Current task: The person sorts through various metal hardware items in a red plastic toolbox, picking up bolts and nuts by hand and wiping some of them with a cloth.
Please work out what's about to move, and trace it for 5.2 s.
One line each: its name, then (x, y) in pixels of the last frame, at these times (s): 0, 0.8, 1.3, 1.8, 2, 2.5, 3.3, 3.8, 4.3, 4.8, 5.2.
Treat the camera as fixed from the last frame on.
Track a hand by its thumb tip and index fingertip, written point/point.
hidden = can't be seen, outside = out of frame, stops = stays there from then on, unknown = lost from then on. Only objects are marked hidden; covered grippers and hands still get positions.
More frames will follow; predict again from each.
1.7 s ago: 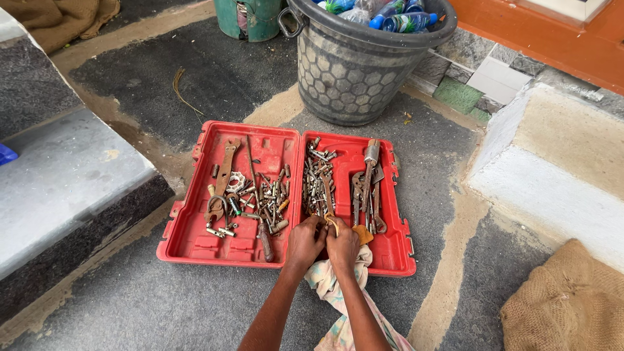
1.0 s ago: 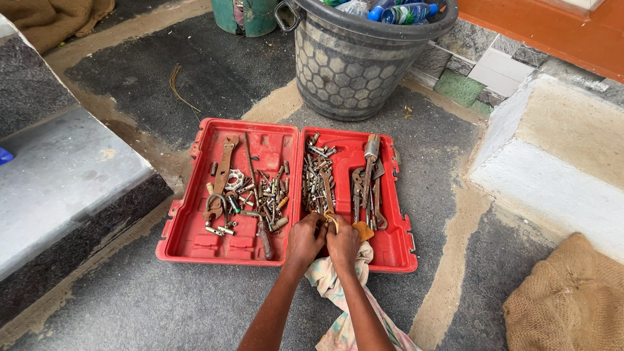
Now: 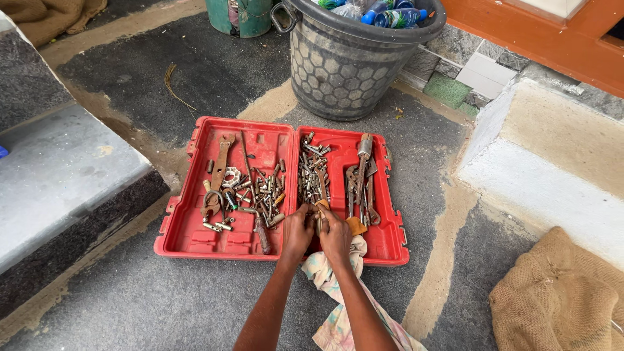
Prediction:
left hand: (312, 216)/(314, 208) (308, 213)/(308, 205) (304, 218)/(310, 207) (312, 212)/(310, 207) (313, 208)/(310, 207) (314, 213)/(312, 208) (290, 215)/(282, 192) (301, 221)/(303, 200) (316, 221)/(317, 215) (313, 215)/(313, 202) (312, 212)/(317, 205)
right hand: (327, 222)/(323, 205) (324, 213)/(321, 195) (324, 222)/(320, 201) (326, 219)/(324, 205) (323, 220)/(322, 207) (324, 218)/(324, 204) (333, 220)/(334, 207) (351, 219)/(359, 206) (346, 219)/(353, 206) (325, 221)/(323, 198) (329, 218)/(328, 205)

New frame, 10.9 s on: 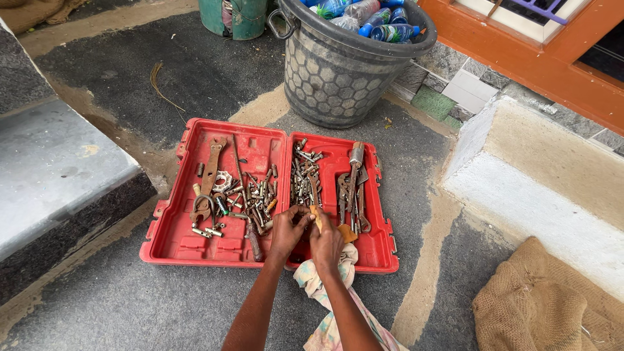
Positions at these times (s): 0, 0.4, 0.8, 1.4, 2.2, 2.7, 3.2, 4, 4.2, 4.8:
long rusty bolt: (306, 215) (303, 214) (303, 214) (277, 199) (262, 199) stops
left hand: (310, 216)/(309, 210) (310, 215)/(309, 210) (309, 213)/(308, 210) (280, 203)/(278, 203) (302, 226)/(314, 213) (305, 230)/(308, 221) (309, 232)/(310, 226) (309, 230)/(313, 222) (309, 232)/(315, 220) (307, 229)/(311, 218)
right hand: (319, 228)/(321, 210) (328, 227)/(333, 215) (331, 225)/(338, 215) (328, 225)/(338, 215) (328, 225)/(334, 214) (327, 224)/(333, 214) (327, 225)/(334, 215) (329, 216)/(336, 206) stops

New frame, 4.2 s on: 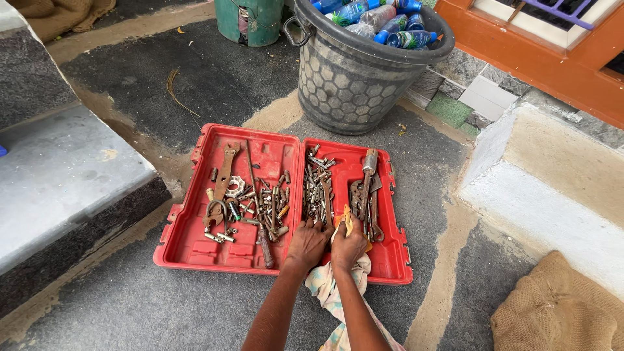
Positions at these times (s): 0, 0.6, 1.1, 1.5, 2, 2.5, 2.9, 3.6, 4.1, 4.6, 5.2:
yellow-orange cloth: (348, 224) (347, 224) (347, 230) (352, 234) (350, 233) (352, 237) stops
left hand: (321, 240)/(327, 228) (318, 237)/(322, 225) (303, 229)/(312, 218) (309, 225)/(310, 220) stops
right hand: (343, 223)/(351, 214) (342, 224)/(349, 214) (333, 226)/(338, 215) (327, 229)/(322, 211) (322, 226)/(321, 210) (325, 229)/(317, 215) (321, 228)/(317, 221) (319, 233)/(316, 230) (317, 232)/(315, 229) (318, 232)/(316, 224) (323, 233)/(317, 222)

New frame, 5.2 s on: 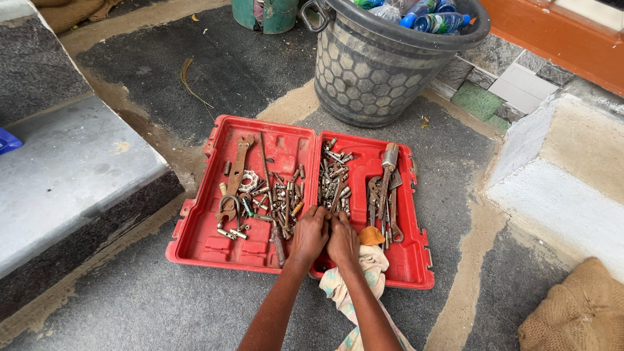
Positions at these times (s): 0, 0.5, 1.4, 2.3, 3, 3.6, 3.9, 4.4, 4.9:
left hand: (324, 220)/(324, 216) (323, 223)/(324, 216) (332, 235)/(329, 231) (331, 237)/(333, 230) (328, 232)/(332, 224) (328, 232)/(331, 225) (327, 232)/(330, 225) (331, 232)/(331, 225) (323, 227)/(331, 219)
right hand: (337, 230)/(331, 218) (336, 225)/(337, 213) (345, 232)/(351, 223) (346, 234)/(353, 226) (346, 234)/(352, 225) (346, 234)/(352, 226) (346, 233)/(351, 226) (346, 233)/(352, 225) (342, 224)/(344, 218)

